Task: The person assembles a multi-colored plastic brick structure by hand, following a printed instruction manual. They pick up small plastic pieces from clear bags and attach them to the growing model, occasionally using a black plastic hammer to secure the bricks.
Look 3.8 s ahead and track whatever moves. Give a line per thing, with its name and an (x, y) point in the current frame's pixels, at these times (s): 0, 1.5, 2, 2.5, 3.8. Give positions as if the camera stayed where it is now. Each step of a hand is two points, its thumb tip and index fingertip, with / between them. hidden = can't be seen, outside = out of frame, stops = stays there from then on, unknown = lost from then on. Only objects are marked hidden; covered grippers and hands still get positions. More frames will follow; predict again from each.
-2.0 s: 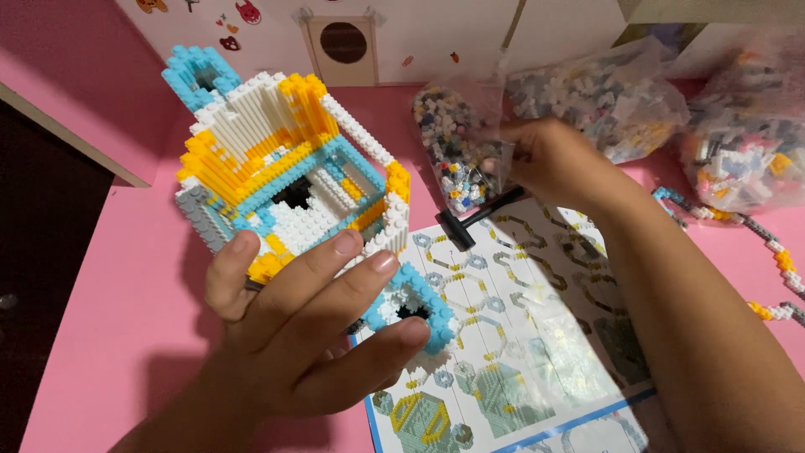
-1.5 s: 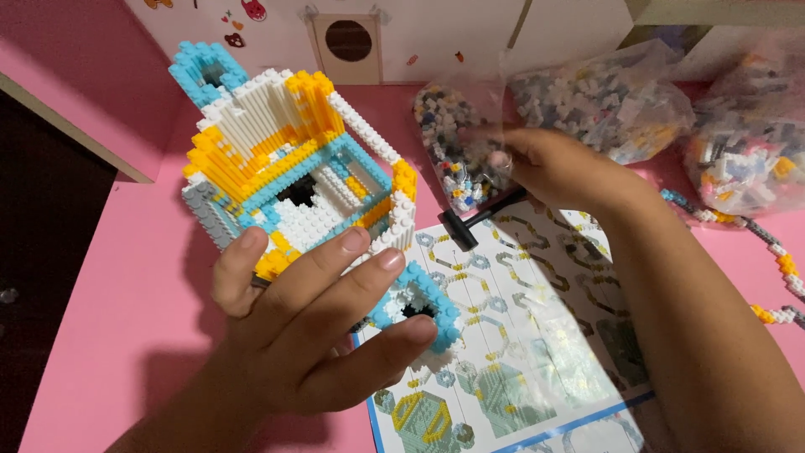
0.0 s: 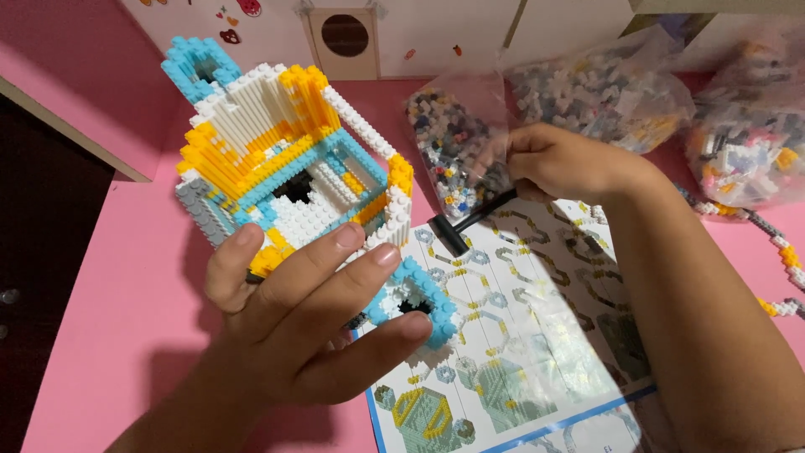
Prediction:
white, yellow and blue brick model: (306, 195) (307, 196) (305, 200) (292, 183) (287, 183)
left hand: (426, 338)/(416, 324) (424, 330)/(418, 319) (432, 337)/(403, 313) (395, 323)/(376, 285) (376, 334)/(375, 287)
right hand: (511, 170)/(473, 185) (463, 190)/(484, 186) (459, 183)/(470, 176) (472, 194)/(514, 183) (477, 197)/(487, 192)

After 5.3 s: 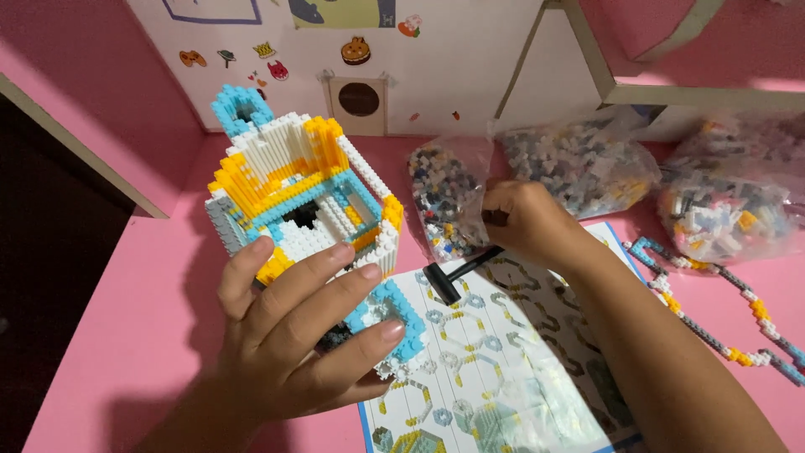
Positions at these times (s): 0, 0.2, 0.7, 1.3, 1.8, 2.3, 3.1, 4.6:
left hand: (391, 384)/(391, 325) (389, 388)/(391, 324) (385, 387)/(393, 325) (400, 373)/(392, 325) (404, 371)/(390, 329) (390, 382)/(390, 326) (396, 372)/(389, 319) (404, 327)/(408, 313)
right hand: (504, 225)/(510, 225) (494, 226)/(464, 224) (495, 226)/(461, 228) (496, 238)/(504, 232) (501, 234)/(510, 237) (495, 234)/(493, 232) (520, 307)/(517, 289) (521, 315)/(503, 281)

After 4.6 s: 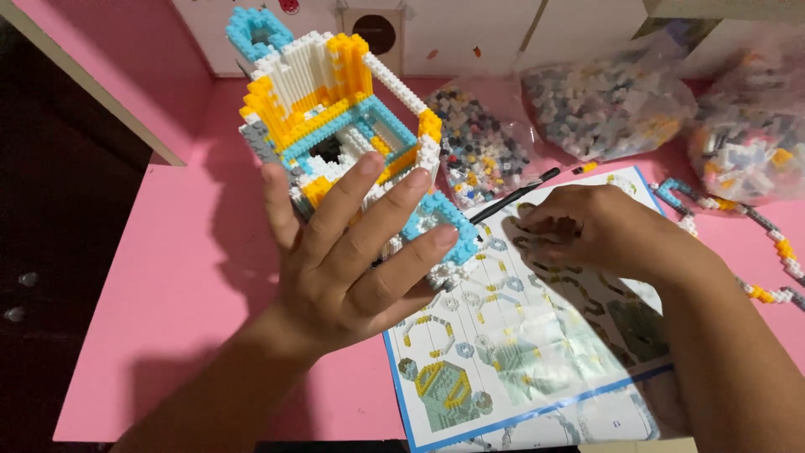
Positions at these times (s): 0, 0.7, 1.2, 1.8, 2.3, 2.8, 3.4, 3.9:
white, yellow and blue brick model: (348, 154) (350, 163) (341, 160) (344, 163) (340, 157) (328, 145) (321, 129) (335, 136)
small light blue brick: hidden hidden hidden hidden (529, 227) (459, 251) (486, 291) (496, 307)
left hand: (436, 254)/(443, 236) (453, 228)/(456, 235) (414, 203)/(434, 232) (416, 223)/(441, 230) (423, 220)/(425, 231) (421, 240)/(423, 238) (408, 256)/(410, 240) (426, 255)/(428, 242)
right hand: (542, 258)/(525, 225) (537, 241)/(526, 221) (535, 240)/(532, 226) (529, 241)/(521, 227) (528, 233)/(527, 220) (467, 279)/(466, 243) (494, 327)/(494, 279) (505, 337)/(498, 300)

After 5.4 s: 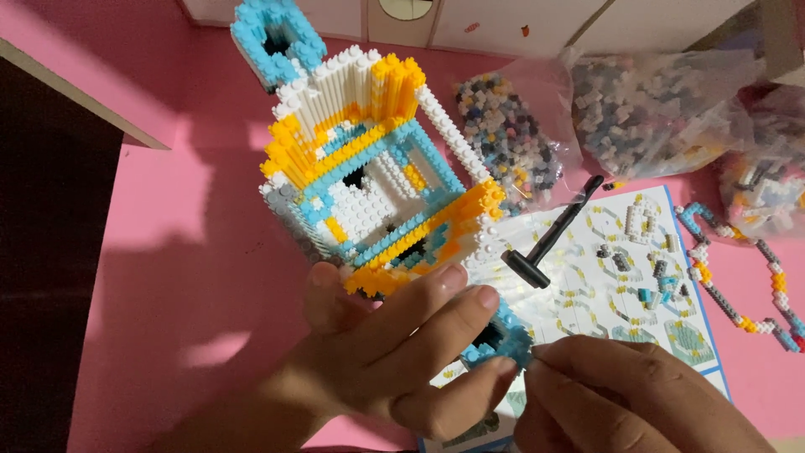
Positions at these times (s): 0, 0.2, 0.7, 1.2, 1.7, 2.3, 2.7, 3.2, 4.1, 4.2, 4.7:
small light blue brick: (527, 359) (530, 357) (537, 362) (538, 368) (537, 364) (536, 362) (535, 361) (535, 360) (541, 356) (545, 356) (543, 364)
left hand: (499, 373)/(492, 369) (491, 363)/(499, 367) (495, 363)/(505, 365) (492, 373)/(503, 369) (495, 378)/(505, 369) (499, 369)/(498, 370) (511, 371)/(508, 368) (521, 366)/(499, 368) (509, 356)/(512, 357) (503, 353)/(511, 354) (500, 358)/(505, 362)
right hand: (530, 383)/(534, 386) (539, 401)/(551, 402) (508, 354)/(520, 348) (522, 423)/(524, 397) (527, 426)/(540, 387) (538, 412)/(534, 401) (534, 393)/(529, 387) (553, 369)/(542, 371) (536, 422)/(543, 356) (544, 434)/(554, 360) (546, 424)/(560, 360)

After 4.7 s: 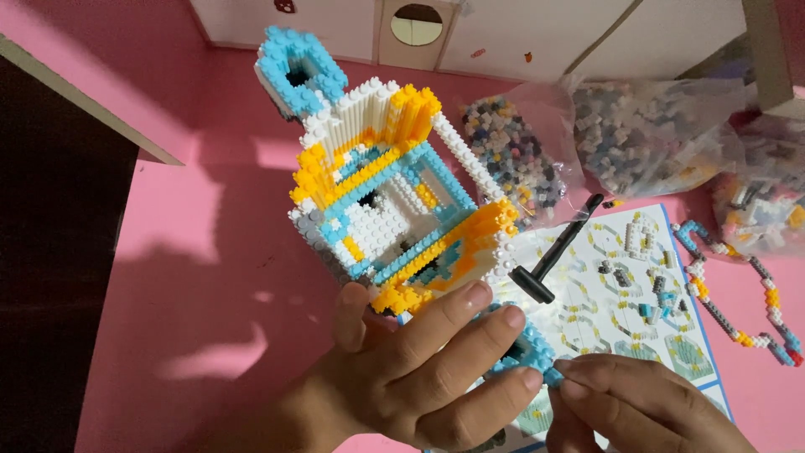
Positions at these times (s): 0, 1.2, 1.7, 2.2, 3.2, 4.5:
white, yellow and blue brick model: (400, 211) (403, 210) (403, 203) (404, 212) (476, 323) (457, 301)
left hand: (516, 371)/(523, 375) (517, 396)/(527, 377) (528, 372)/(518, 370) (520, 382)/(524, 374) (501, 442)/(503, 364) (499, 393)/(489, 368)
right hand: (557, 437)/(570, 373) (553, 400)/(562, 378) unknown

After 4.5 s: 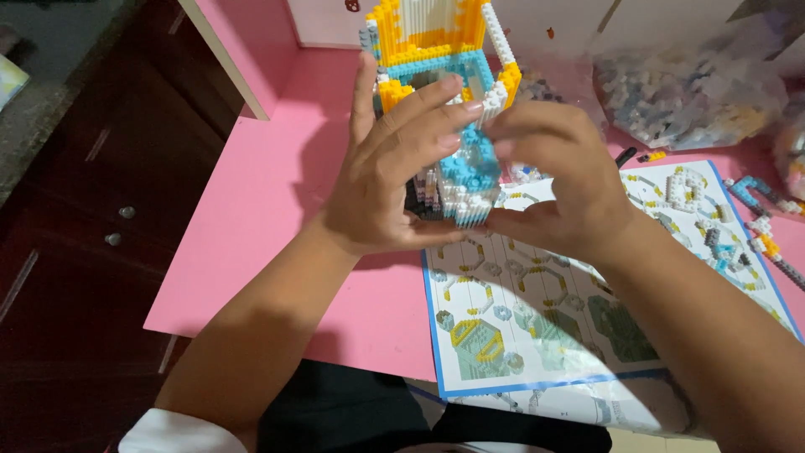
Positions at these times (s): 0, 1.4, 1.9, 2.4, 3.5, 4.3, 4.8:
white, yellow and blue brick model: (440, 111) (441, 82) stops
black plastic hammer: (623, 157) (569, 213) (580, 208) (587, 173) (665, 127) (593, 186) (560, 165)
left hand: (490, 236)/(459, 148) (453, 211)/(452, 189) (496, 178)/(497, 176) (511, 199)/(501, 177) (510, 192)/(507, 186) (505, 189)/(505, 189) (516, 200)/(512, 190)
right hand: (469, 216)/(501, 150) (566, 219)/(573, 213) (607, 205)/(596, 198) (618, 145)/(599, 136) (671, 129)/(644, 127) (707, 105)/(696, 109) (631, 149)/(632, 125)

